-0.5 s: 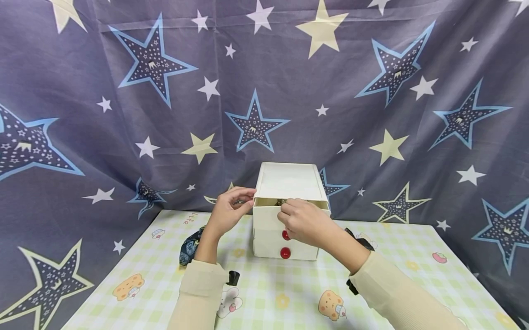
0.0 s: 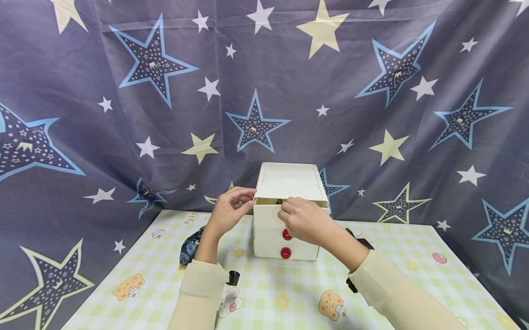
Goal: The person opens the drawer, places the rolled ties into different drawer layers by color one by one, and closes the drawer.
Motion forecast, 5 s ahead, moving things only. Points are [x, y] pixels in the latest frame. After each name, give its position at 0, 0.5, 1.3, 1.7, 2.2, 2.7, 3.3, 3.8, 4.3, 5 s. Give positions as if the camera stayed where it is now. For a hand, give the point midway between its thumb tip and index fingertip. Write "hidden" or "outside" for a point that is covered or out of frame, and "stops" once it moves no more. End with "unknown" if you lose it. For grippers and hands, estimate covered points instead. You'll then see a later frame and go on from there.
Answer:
right hand: [280, 218] [280, 214] [279, 211] [279, 209] [279, 208] [279, 210] [276, 223] [276, 233] stops

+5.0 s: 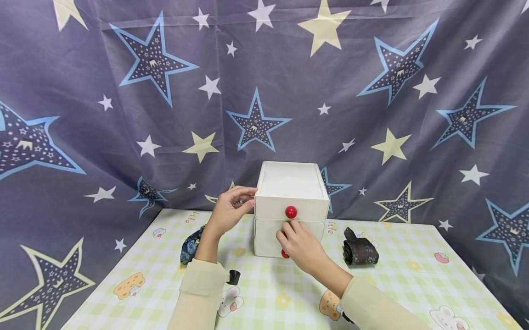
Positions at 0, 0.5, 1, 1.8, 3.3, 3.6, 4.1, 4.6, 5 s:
white drawer with red knob: [288, 231] [288, 231] [288, 232] [288, 234] [288, 237] [288, 238] [289, 240] [290, 243] [290, 245]
right hand: [278, 231] [278, 231] [278, 231] [277, 231] [277, 239] [277, 241] [277, 245] [276, 248] [276, 252]

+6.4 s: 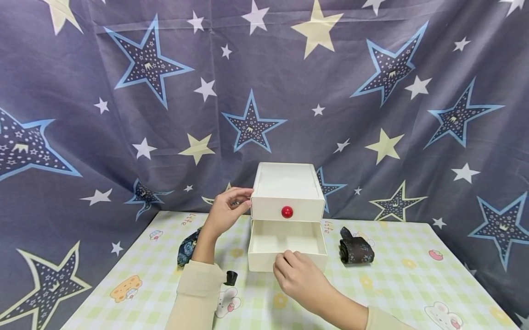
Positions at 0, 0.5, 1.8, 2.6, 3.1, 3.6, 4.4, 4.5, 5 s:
white drawer with red knob: [287, 249] [287, 251] [287, 257] stops
right hand: [273, 262] [272, 265] [272, 277] [271, 283] [270, 287] [270, 291] [307, 252] [313, 246] [336, 232]

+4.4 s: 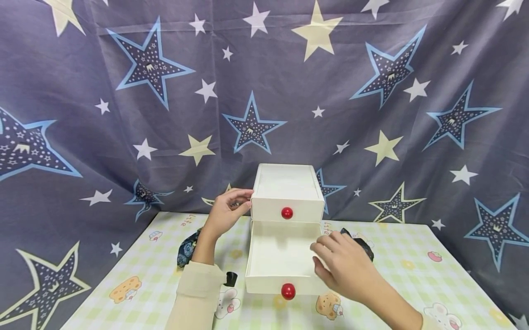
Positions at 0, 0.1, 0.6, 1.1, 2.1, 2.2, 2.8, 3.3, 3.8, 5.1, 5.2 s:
rolled dark brown patterned tie: [362, 247] [362, 247] [362, 247] [354, 250] [351, 249] [351, 249] [349, 247] [350, 242] [353, 232] [350, 221] [348, 220]
right hand: [307, 253] [313, 247] [336, 233] [338, 243] [335, 247] [334, 247] [336, 245] [334, 240] [336, 232] [337, 222] [335, 221]

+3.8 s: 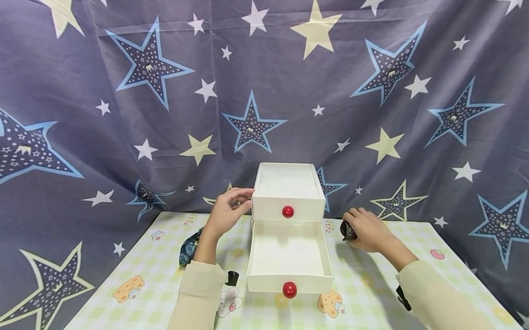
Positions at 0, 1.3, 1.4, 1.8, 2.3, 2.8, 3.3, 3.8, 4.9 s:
rolled dark brown patterned tie: [354, 230] [351, 220] [349, 219] [340, 221] [324, 228] [306, 235] [297, 245] [294, 246] [294, 251]
right hand: [338, 230] [338, 220] [336, 220] [329, 220] [313, 225] [296, 235] [287, 246] [285, 244] [279, 251]

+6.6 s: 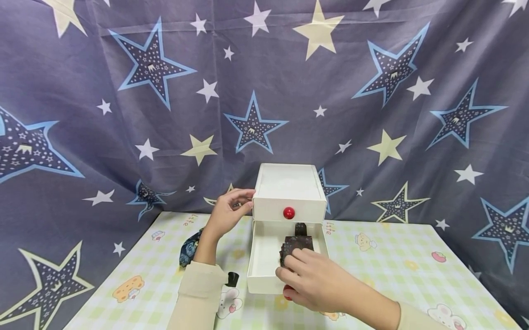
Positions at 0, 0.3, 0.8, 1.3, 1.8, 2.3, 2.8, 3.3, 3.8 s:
right hand: [275, 281] [273, 294] [274, 294] [275, 292] [276, 286] [275, 281] [274, 279] [276, 276] [277, 270]

